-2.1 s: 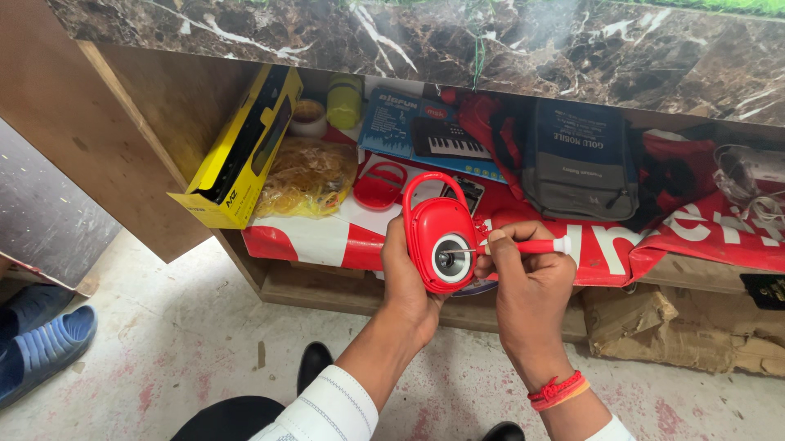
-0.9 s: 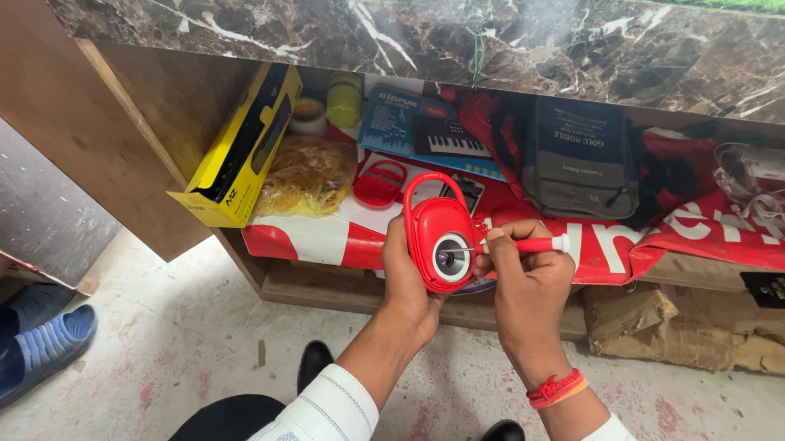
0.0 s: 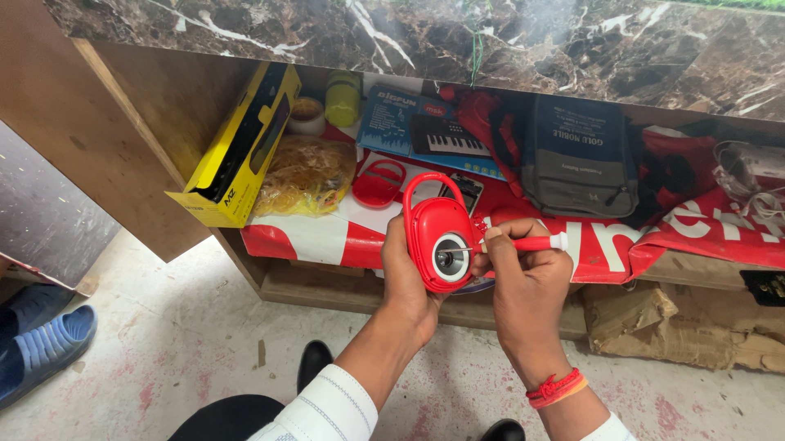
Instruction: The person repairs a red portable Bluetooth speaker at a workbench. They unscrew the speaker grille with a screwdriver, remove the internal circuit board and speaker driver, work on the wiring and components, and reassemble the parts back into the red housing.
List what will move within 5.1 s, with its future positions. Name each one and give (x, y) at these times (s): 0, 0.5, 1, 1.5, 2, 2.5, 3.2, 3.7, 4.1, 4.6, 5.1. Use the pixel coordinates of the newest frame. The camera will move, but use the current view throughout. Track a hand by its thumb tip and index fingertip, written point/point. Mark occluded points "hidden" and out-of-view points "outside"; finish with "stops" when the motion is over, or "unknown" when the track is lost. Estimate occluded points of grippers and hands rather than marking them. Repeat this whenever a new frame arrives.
red portable speaker: (440, 240) (440, 240) (440, 240) (440, 241) (439, 240) (438, 235) (444, 235) (443, 236) (431, 229) stops
red screwdriver with white cap: (519, 245) (518, 246) (519, 245) (518, 246) (527, 246) (520, 241) (580, 250) (564, 260) (567, 254) (528, 273) (576, 259)
left hand: (407, 211)/(455, 220) (408, 211)/(459, 223) (408, 211)/(458, 223) (406, 213)/(455, 220) (405, 212)/(454, 218) (403, 208)/(449, 204) (404, 203)/(465, 202) (403, 207)/(465, 205) (389, 205)/(449, 197) stops
right hand: (494, 233)/(487, 238) (495, 233)/(487, 239) (494, 233)/(488, 239) (494, 233)/(487, 239) (507, 228)/(500, 236) (492, 226)/(498, 203) (570, 232)/(556, 213) (548, 240)/(554, 236) (561, 236)/(543, 243) (525, 246)/(505, 267) (588, 230)/(554, 255)

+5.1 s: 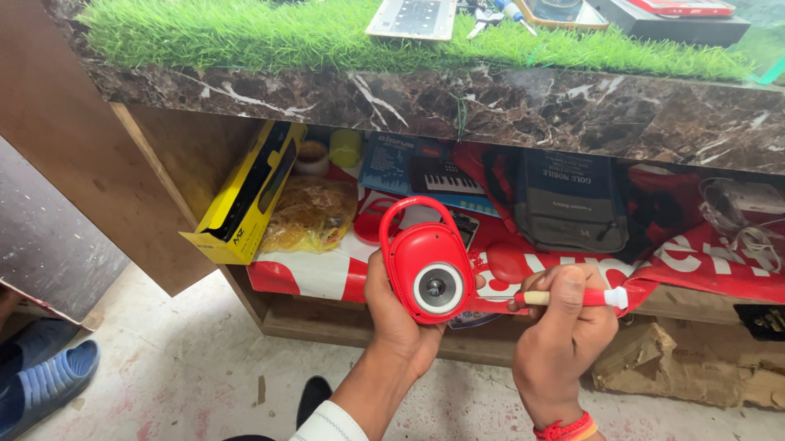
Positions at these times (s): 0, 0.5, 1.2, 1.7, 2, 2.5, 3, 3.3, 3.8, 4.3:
red portable speaker: (428, 266) (415, 266) (416, 268) (421, 269) (423, 269) (424, 277) (433, 274) (442, 273) (451, 270) (430, 268)
red screwdriver with white cap: (565, 298) (509, 290) (507, 279) (510, 277) (507, 278) (474, 288) (465, 292) (493, 288) (496, 285) (499, 283)
left hand: (387, 245)/(443, 237) (375, 249)/(425, 241) (379, 247)/(422, 239) (384, 249)/(425, 245) (388, 249)/(427, 245) (398, 254)/(437, 265) (402, 251)/(428, 279) (395, 249)/(416, 261) (402, 252)/(443, 254) (387, 248)/(447, 246)
right hand: (575, 270)/(545, 293) (497, 272)/(489, 286) (473, 268)/(478, 256) (464, 273)/(492, 246) (451, 281)/(487, 246) (437, 306)/(454, 267) (435, 317)/(447, 275) (463, 297)/(472, 269) (491, 291)/(478, 263) (462, 290)/(476, 256)

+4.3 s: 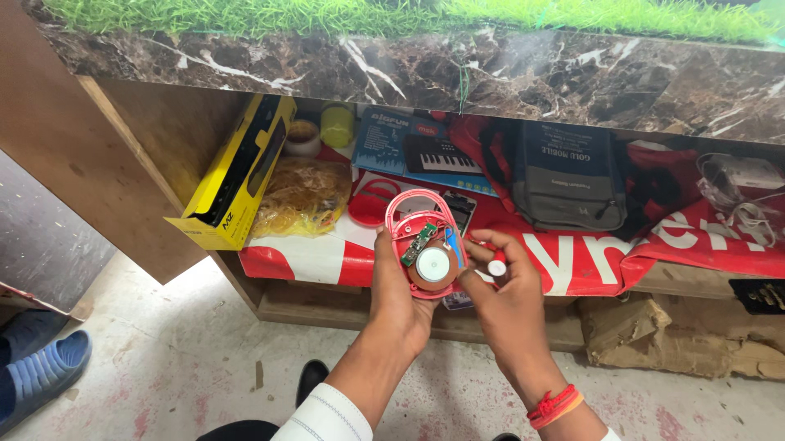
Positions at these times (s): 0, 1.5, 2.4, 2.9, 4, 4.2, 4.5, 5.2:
red portable speaker: (427, 249) (427, 250) (433, 247) (438, 247) (443, 247) (443, 246) (450, 247) (448, 251)
red screwdriver with white cap: (498, 262) (507, 263) (508, 263) (508, 260) (527, 260) (530, 259) stops
left hand: (382, 229)/(444, 226) (421, 230)/(438, 237) (458, 256)/(463, 239) (460, 261)/(460, 240) (470, 273)/(460, 231) (471, 279)/(457, 230) (455, 261)/(463, 231) (431, 250)/(465, 240)
right hand: (460, 270)/(473, 235) (452, 279)/(480, 238) (467, 264)/(487, 234) (467, 267)/(486, 232) (483, 256)/(506, 232) (488, 252)/(509, 231) (491, 252)/(514, 229) (483, 257)/(514, 233)

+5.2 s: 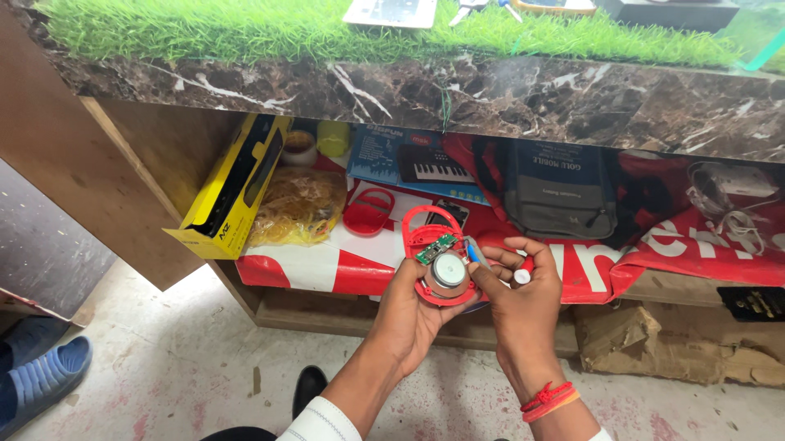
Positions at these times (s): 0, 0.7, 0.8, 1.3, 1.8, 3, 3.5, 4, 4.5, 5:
red portable speaker: (440, 260) (454, 260) (456, 259) (438, 262) (431, 238) (429, 239) (460, 235) (438, 245) (421, 250) (415, 257)
red screwdriver with white cap: (525, 268) (541, 276) (540, 278) (510, 284) (512, 254) (506, 257) (538, 260) (516, 250) (505, 259) (499, 268)
left hand: (423, 259)/(456, 250) (435, 262)/(473, 250) (438, 261)/(476, 251) (424, 262)/(450, 250) (412, 240)/(444, 230) (411, 238)/(440, 231) (444, 237)/(465, 231) (420, 249)/(446, 237) (403, 252)/(435, 240) (394, 252)/(424, 248)
right hand: (474, 266)/(505, 242) (491, 269)/(521, 243) (493, 270)/(520, 245) (468, 272)/(493, 251) (465, 254)/(487, 230) (466, 252)/(482, 236) (496, 247)/(514, 235) (476, 252)/(487, 236) (471, 256)/(479, 242) (466, 269)/(473, 250)

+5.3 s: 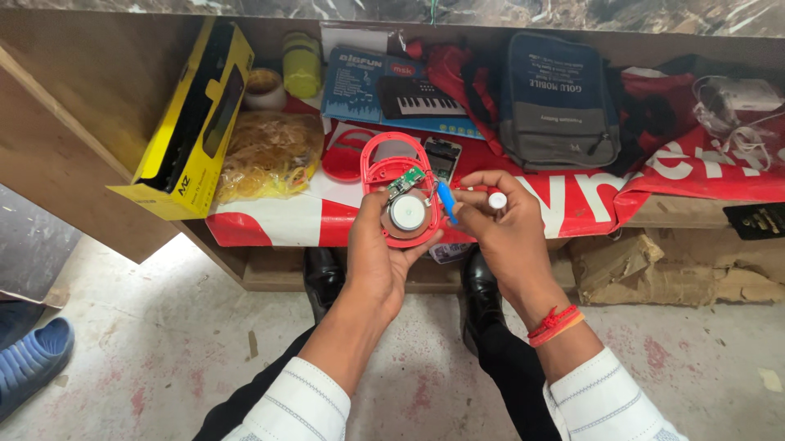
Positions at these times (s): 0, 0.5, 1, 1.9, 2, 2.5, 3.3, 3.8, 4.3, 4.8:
red portable speaker: (401, 195) (404, 196) (399, 192) (402, 192) (402, 189) (406, 194) (415, 208) (407, 212) stops
red screwdriver with white cap: (497, 198) (495, 200) (488, 196) (492, 195) (495, 192) (512, 195) (490, 178) (481, 177) stops
left hand: (380, 189)/(409, 186) (381, 193)/(413, 190) (377, 187)/(412, 183) (374, 189)/(427, 185) (374, 185)/(427, 181) (373, 190)/(414, 186) (366, 192)/(428, 181) (391, 196)/(421, 194) (405, 205)/(429, 200) (405, 204)/(432, 202)
right hand: (457, 210)/(463, 184) (455, 206)/(464, 183) (453, 198)/(458, 178) (452, 199)/(461, 175) (453, 198)/(465, 172) (475, 192)/(483, 174) (412, 228)/(457, 167) (414, 230)/(450, 173) (436, 214)/(453, 181) (443, 213)/(454, 178)

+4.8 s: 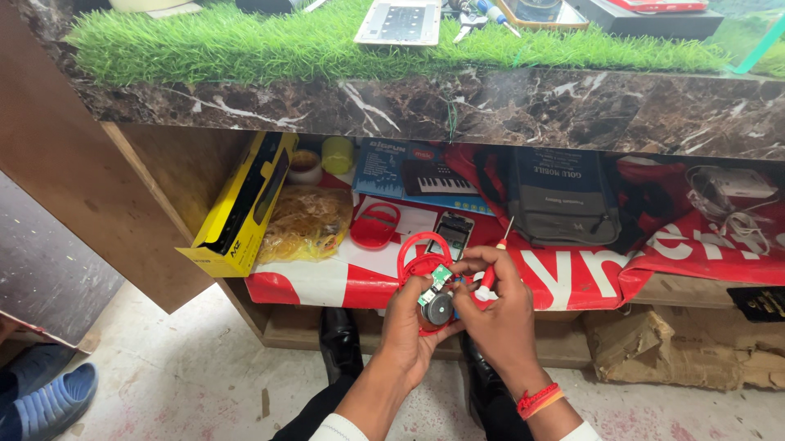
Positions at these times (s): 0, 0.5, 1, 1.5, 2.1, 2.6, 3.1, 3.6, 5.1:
red screwdriver with white cap: (495, 260) (498, 260) (493, 262) (495, 263) (485, 260) (479, 261) (487, 260) (482, 260) (493, 272)
left hand: (425, 276)/(449, 275) (428, 276)/(452, 275) (428, 275)/(448, 274) (427, 275)/(447, 276) (412, 272)/(438, 272) (390, 264)/(440, 263) (391, 266)/(442, 264) (388, 266)/(444, 265) (397, 264)/(445, 260)
right hand: (459, 286)/(469, 256) (458, 282)/(470, 255) (456, 288)/(464, 259) (454, 283)/(465, 260) (425, 310)/(453, 258) (421, 314)/(450, 257) (424, 306)/(457, 252) (423, 311)/(452, 256) (439, 287)/(473, 249)

